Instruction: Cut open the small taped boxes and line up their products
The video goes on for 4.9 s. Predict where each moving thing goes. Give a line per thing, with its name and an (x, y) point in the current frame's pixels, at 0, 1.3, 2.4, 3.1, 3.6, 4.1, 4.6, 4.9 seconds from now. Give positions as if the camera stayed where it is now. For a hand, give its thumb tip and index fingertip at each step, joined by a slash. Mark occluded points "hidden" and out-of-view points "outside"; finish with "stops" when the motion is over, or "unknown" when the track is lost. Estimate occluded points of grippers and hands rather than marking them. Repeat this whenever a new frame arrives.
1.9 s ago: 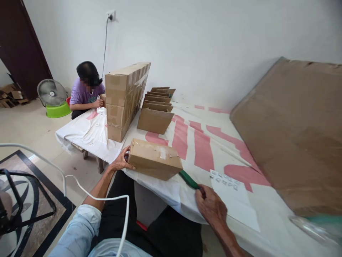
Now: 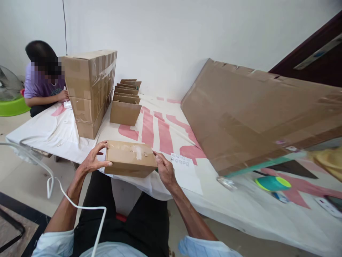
green utility knife: (156, 156) (158, 143) (129, 143) (157, 147) (195, 139) (177, 164) stops
left hand: (112, 163)/(109, 149) (113, 159)/(111, 146) (113, 160)/(112, 146) (112, 158)/(112, 145) (112, 158)/(113, 141) (113, 157)/(111, 135) (109, 146)/(110, 134) (110, 146)/(111, 134)
right hand: (155, 155)/(149, 152) (162, 147)/(162, 150) (139, 144)/(141, 146) (158, 145)/(158, 147) (186, 143)/(181, 142) (161, 155)/(156, 151) (149, 151)/(144, 153) (151, 154)/(147, 154)

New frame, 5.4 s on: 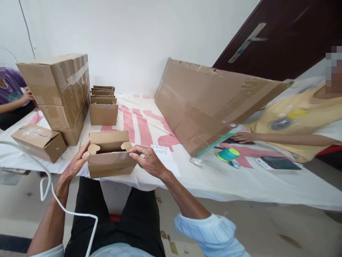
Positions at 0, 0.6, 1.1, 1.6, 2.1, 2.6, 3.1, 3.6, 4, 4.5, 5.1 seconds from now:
left hand: (91, 153)/(91, 139) (95, 158)/(90, 139) (94, 158)/(90, 140) (94, 157)/(90, 140) (94, 156)/(90, 140) (95, 157)/(90, 140) (94, 157)/(90, 140) (94, 157)/(90, 141) (96, 162)/(89, 141) stops

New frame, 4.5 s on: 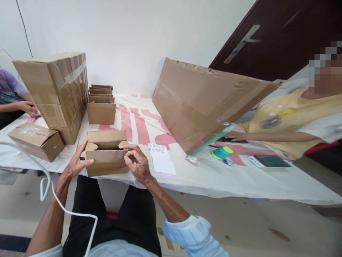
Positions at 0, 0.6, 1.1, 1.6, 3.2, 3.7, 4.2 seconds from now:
small cardboard box: (108, 155) (108, 155) (108, 156) (108, 156) (109, 157) (110, 159) (112, 163)
left hand: (93, 158)/(87, 139) (93, 158)/(88, 139) (85, 155)/(88, 140) (92, 165)/(87, 141) (99, 177)/(89, 148) (101, 180)/(88, 151) (101, 184)/(89, 153)
right hand: (126, 156)/(126, 159) (123, 155)/(124, 152) (124, 153)/(123, 157) (127, 168)/(122, 172) (120, 160)/(117, 157) (118, 159)/(110, 155) (118, 162)/(109, 159)

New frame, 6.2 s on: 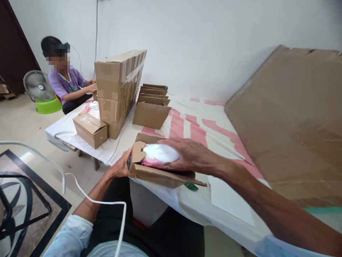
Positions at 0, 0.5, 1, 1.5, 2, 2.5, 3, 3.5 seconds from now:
small cardboard box: (161, 170) (170, 163) (170, 163) (170, 163) (170, 163) (170, 163) (170, 163) (160, 155)
pink and white soft pack: (160, 155) (171, 144) (159, 124) (168, 125) (164, 124) (191, 86) (167, 99) (145, 118)
left hand: (138, 180)/(134, 145) (134, 148)/(132, 128) (144, 126)/(138, 116) (154, 133)/(149, 116) (152, 127)/(148, 124) (165, 99)/(157, 81) (154, 105)/(142, 84) (140, 121)/(132, 107)
right hand: (162, 162)/(153, 144) (174, 147)/(168, 129) (184, 130)/(177, 115) (182, 131)/(170, 128) (176, 126)/(169, 132) (210, 99)/(189, 92) (188, 129)/(189, 112) (175, 147)/(174, 150)

